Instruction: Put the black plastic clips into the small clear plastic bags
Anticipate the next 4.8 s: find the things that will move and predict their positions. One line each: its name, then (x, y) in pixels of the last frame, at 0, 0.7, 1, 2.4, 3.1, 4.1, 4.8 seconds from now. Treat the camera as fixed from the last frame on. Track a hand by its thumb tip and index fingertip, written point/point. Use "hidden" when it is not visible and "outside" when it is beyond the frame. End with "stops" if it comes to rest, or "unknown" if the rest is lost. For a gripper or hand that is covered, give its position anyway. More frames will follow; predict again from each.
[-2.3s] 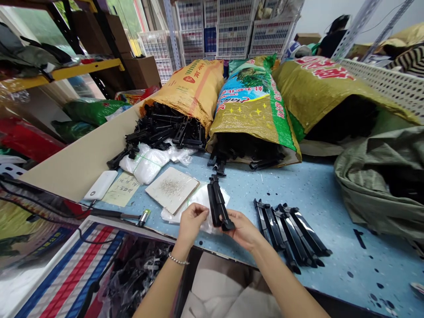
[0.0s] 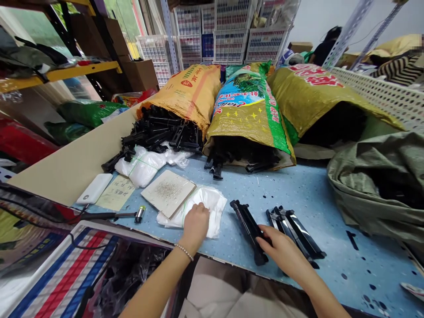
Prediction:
bunch of black plastic clips: (250, 230) (227, 209) (224, 194) (216, 218) (154, 268) hidden hidden
bunch of black plastic clips: (281, 225) (281, 225) (281, 225) (281, 225) (283, 239) (222, 196) (230, 201)
small clear plastic bag: (207, 208) (207, 213) (206, 213) (206, 212) (155, 267) hidden hidden
left hand: (210, 214)/(211, 214) (205, 213)/(205, 216) (203, 210)/(203, 216) (200, 233)/(215, 211) (154, 274)/(162, 266) (206, 213)/(205, 218) (211, 220)/(207, 219)
right hand: (259, 237)/(255, 228) (231, 215)/(226, 213) (230, 205)/(226, 207) (222, 227)/(215, 230) (289, 245)/(288, 238) (223, 203)/(221, 205) (230, 208)/(225, 207)

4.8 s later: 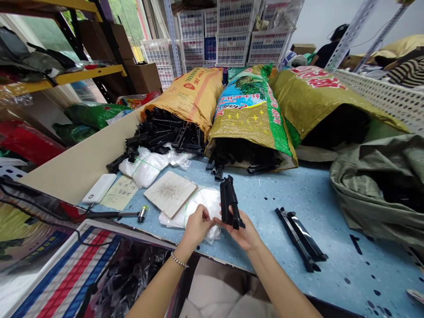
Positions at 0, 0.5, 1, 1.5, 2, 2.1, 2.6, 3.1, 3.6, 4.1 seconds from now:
bunch of black plastic clips: (230, 202) (236, 216) (217, 231) (159, 266) hidden hidden hidden hidden hidden hidden
bunch of black plastic clips: (301, 238) (301, 238) (301, 238) (299, 238) (258, 233) (239, 224) (226, 213) (230, 246) (208, 246) hidden
small clear plastic bag: (210, 215) (208, 215) (215, 227) (160, 264) hidden hidden hidden hidden hidden hidden
small clear plastic bag: hidden hidden hidden (206, 214) (209, 210) (208, 210) (207, 214) (211, 211) (205, 235) hidden
left hand: (212, 222)/(208, 220) (194, 218)/(204, 206) (224, 273)/(240, 244) (160, 271)/(171, 257) (215, 222)/(213, 226) (217, 222)/(211, 225) (209, 221)/(204, 220) (201, 223)/(210, 205) (216, 282)/(230, 258) (174, 282)/(185, 267)
right hand: (230, 209)/(225, 208) (234, 222)/(224, 224) (220, 243)/(216, 242) (307, 244)/(306, 236) (257, 244)/(252, 245) (238, 238)/(233, 238) (228, 225)/(225, 225) (244, 259)/(230, 258) (217, 264)/(211, 255) (256, 175)/(249, 164)

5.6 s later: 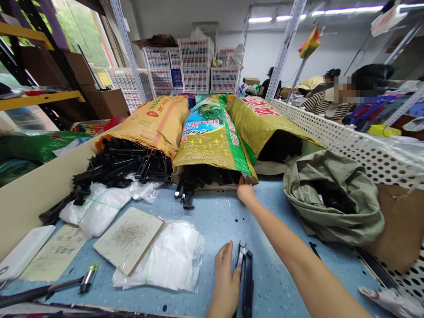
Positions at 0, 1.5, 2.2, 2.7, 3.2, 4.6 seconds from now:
handful of black plastic clips: hidden (226, 270) (224, 260) (213, 251) (206, 254) (216, 267)
left hand: (237, 272)/(232, 246) (224, 258)/(215, 242) (225, 242)/(227, 232) (212, 240)/(199, 221) (210, 251)/(200, 227) (218, 273)/(204, 238)
right hand: (237, 181)/(238, 177) (225, 177)/(226, 173) (232, 235)/(229, 229) (225, 270)/(225, 275) (213, 233)/(215, 237) (220, 238)/(226, 266)

